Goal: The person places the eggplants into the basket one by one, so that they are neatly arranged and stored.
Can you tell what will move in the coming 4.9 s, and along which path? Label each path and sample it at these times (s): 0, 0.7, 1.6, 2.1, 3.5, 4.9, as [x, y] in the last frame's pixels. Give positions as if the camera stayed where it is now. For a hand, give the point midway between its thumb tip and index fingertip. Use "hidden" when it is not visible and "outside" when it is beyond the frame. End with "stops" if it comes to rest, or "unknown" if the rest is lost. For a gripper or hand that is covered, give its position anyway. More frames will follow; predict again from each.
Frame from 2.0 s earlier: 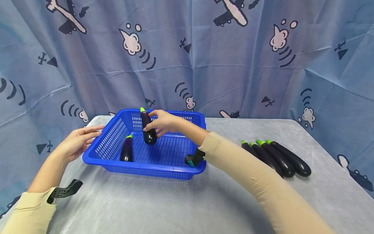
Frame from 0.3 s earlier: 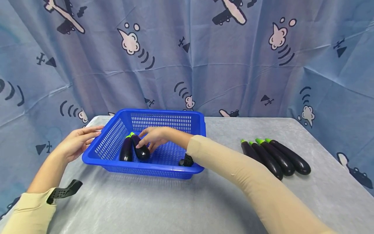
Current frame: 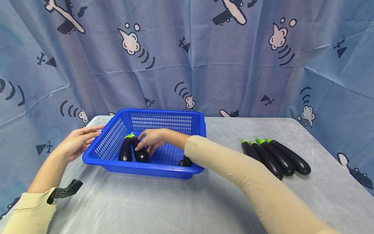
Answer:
right hand: [144, 144] [143, 145] [144, 144] [145, 141] [148, 127] [154, 130]

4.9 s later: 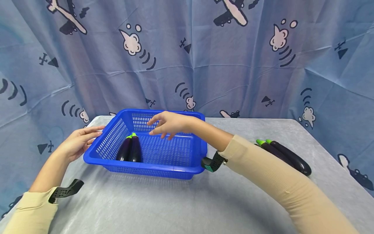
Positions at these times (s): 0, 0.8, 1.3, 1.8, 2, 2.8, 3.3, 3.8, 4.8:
dark purple eggplant: [253, 159] [253, 159] [253, 159] [253, 159] [253, 159] [253, 159] [253, 159] [253, 159] [244, 160]
right hand: [155, 130] [166, 128] [179, 127] [203, 124] [216, 124] [246, 132] [252, 133] [253, 140] [245, 149]

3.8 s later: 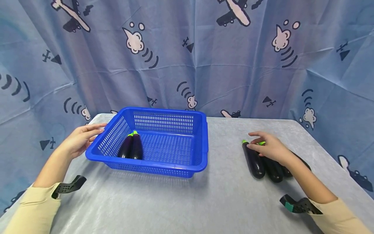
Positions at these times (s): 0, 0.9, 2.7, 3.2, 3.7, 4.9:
dark purple eggplant: [254, 160] [246, 159] [249, 146] [244, 141] [231, 134] [193, 120]
right hand: [254, 140] [246, 148] [250, 134] [244, 129] [230, 123] [192, 110]

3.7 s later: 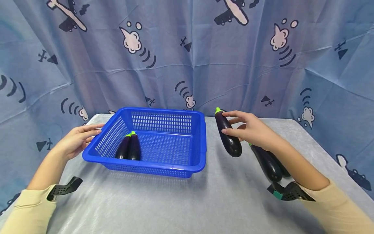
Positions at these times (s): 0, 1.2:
dark purple eggplant: [228, 134] [190, 120]
right hand: [228, 122] [190, 110]

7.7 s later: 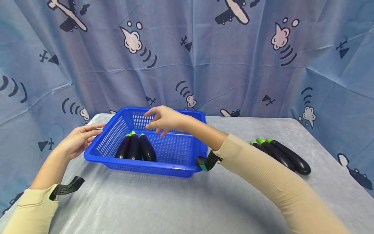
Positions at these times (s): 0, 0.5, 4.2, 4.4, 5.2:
dark purple eggplant: [262, 150] [262, 150] [262, 150] [262, 150] [256, 162]
right hand: [152, 122] [157, 123] [270, 140] [270, 143] [260, 151]

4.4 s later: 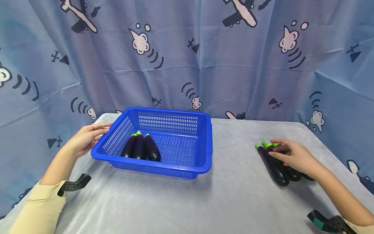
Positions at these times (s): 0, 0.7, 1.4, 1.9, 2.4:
dark purple eggplant: [272, 166] [265, 166] [265, 163] [267, 160] [267, 156]
right hand: [276, 147] [266, 154] [267, 152] [269, 148] [268, 145]

